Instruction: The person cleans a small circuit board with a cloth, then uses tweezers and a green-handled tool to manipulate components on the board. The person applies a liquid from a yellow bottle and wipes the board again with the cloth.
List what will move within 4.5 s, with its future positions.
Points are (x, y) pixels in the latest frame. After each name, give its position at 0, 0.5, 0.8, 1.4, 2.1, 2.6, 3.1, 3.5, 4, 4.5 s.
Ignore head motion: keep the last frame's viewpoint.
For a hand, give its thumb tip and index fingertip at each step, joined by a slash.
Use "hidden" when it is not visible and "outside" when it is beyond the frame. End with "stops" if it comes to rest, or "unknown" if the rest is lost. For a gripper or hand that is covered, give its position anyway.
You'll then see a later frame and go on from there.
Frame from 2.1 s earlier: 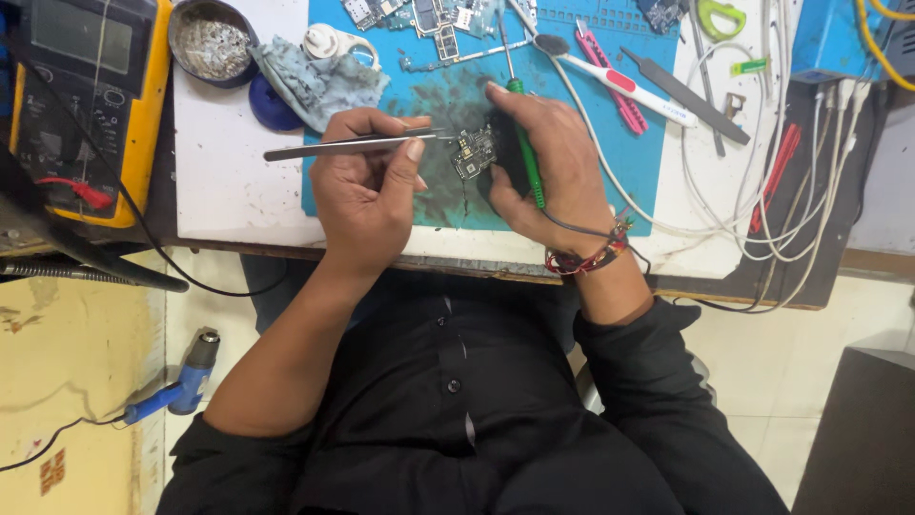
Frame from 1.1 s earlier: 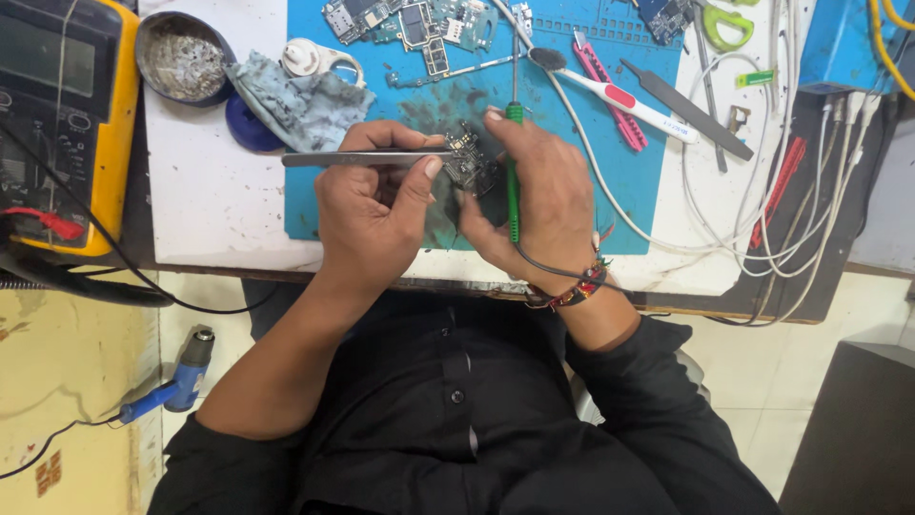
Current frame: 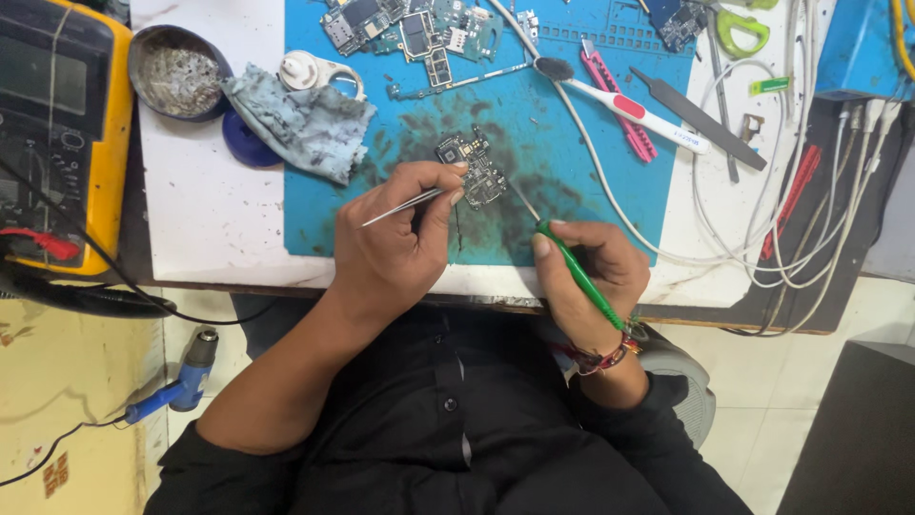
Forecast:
metal tweezers: (410, 205) (405, 202) (404, 203) (404, 205) (404, 203) (404, 203) (405, 202) (395, 197) (342, 197) (343, 196)
green-handled soldering tool: (566, 256) (559, 250) (555, 249) (555, 247) (554, 246) (553, 245) (552, 245) (586, 245) (524, 176) (530, 164)
left hand: (455, 188)/(447, 181) (454, 186)/(445, 178) (455, 184)/(445, 177) (455, 184)/(447, 176) (455, 185)/(447, 179) (455, 185)/(447, 178) (454, 184)/(446, 177) (447, 185)/(437, 175) (402, 188)/(380, 170) (405, 190)/(381, 171)
right hand: (547, 240)/(561, 224) (531, 229)/(548, 224) (529, 228)/(545, 224) (528, 226)/(544, 223) (526, 226)/(543, 223) (525, 224)/(542, 220) (523, 224)/(539, 220) (543, 216)/(550, 196) (493, 217)/(490, 125) (483, 214)/(497, 123)

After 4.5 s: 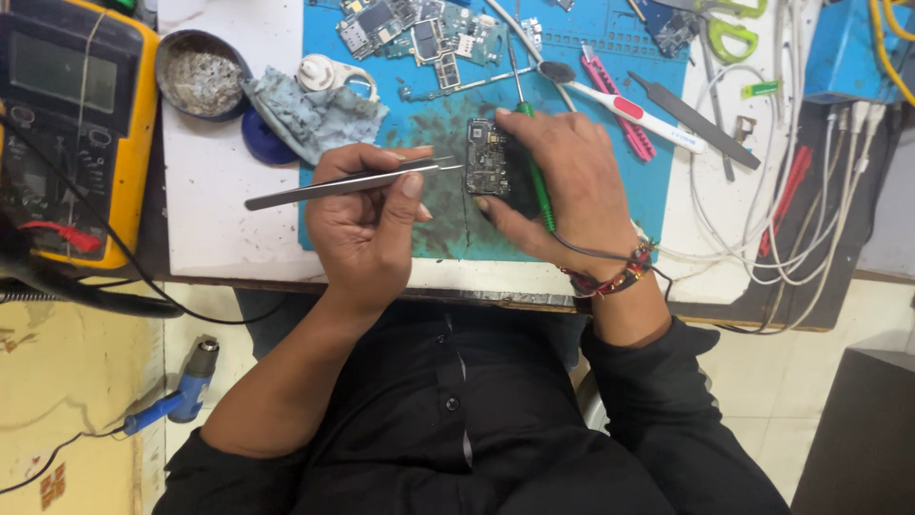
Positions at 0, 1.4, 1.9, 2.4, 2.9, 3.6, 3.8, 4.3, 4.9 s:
metal tweezers: (353, 183) (415, 189) stops
green-handled soldering tool: (533, 154) (585, 220) (574, 221) stops
small dark circuit board: (486, 156) (482, 139) stops
left hand: (413, 178)/(391, 159) (458, 176)/(449, 167) stops
right hand: (488, 205)/(503, 114) (561, 208)/(574, 200) (547, 207)/(560, 203) (546, 208)/(559, 203) (548, 208)/(561, 203) (551, 208)/(562, 205) (551, 207)/(562, 203) (553, 205)/(565, 199) (553, 203)/(565, 196)

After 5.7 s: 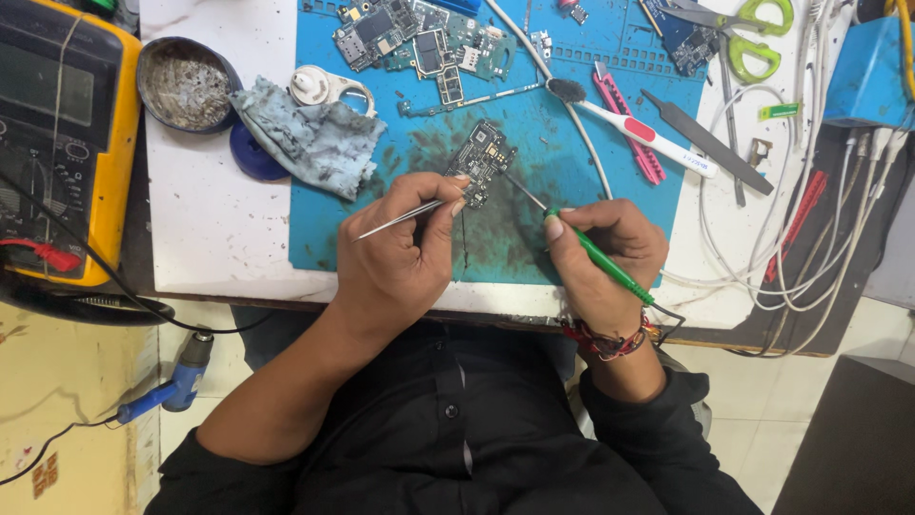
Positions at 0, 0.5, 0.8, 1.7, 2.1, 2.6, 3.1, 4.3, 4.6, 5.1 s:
metal tweezers: (409, 215) (409, 214) (408, 216) (410, 217) (411, 219) (409, 220) (380, 217) (328, 224) (372, 218) (407, 214)
green-handled soldering tool: (579, 237) (580, 238) (580, 239) (576, 240) (576, 239) (574, 240) (578, 227) (530, 178) (541, 171) (570, 252)
left hand: (457, 197)/(446, 191) (456, 198)/(445, 191) (455, 199)/(445, 191) (456, 200)/(447, 191) (456, 201)/(447, 193) (456, 199)/(446, 192) (438, 208)/(422, 193) (390, 212)/(362, 196) (431, 210)/(419, 203) (457, 195)/(447, 189)
right hand: (557, 222)/(567, 218) (557, 225)/(570, 221) (557, 225)/(568, 222) (555, 224)/(566, 221) (554, 224)/(566, 220) (551, 225)/(564, 219) (548, 215)/(546, 183) (488, 202)/(498, 120) (494, 195)/(528, 120) (552, 238)/(560, 222)

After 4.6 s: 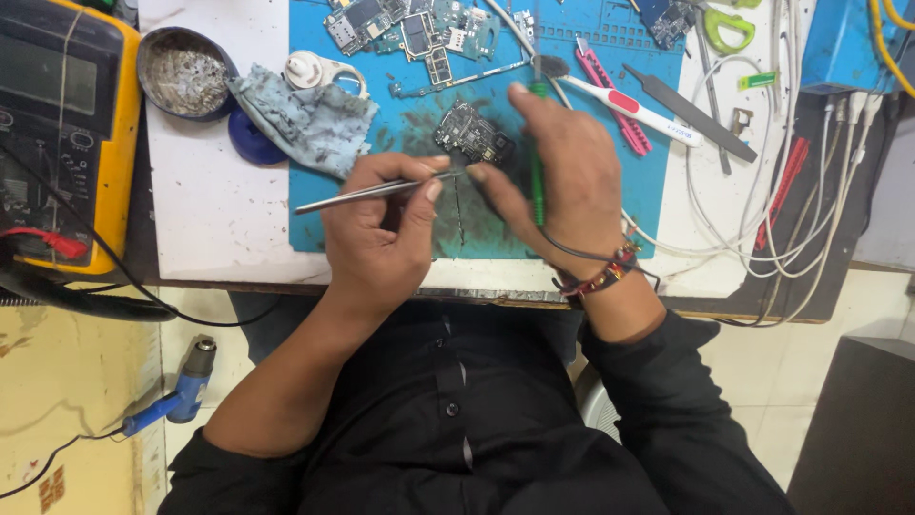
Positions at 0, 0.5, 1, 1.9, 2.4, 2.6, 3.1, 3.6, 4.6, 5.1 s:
metal tweezers: (376, 192) (409, 189) (414, 195) stops
green-handled soldering tool: (538, 143) (567, 228) stops
left hand: (432, 184)/(421, 177) (457, 170)/(447, 164) stops
right hand: (492, 170)/(523, 92) (549, 215)/(557, 200) (539, 219)/(554, 213) stops

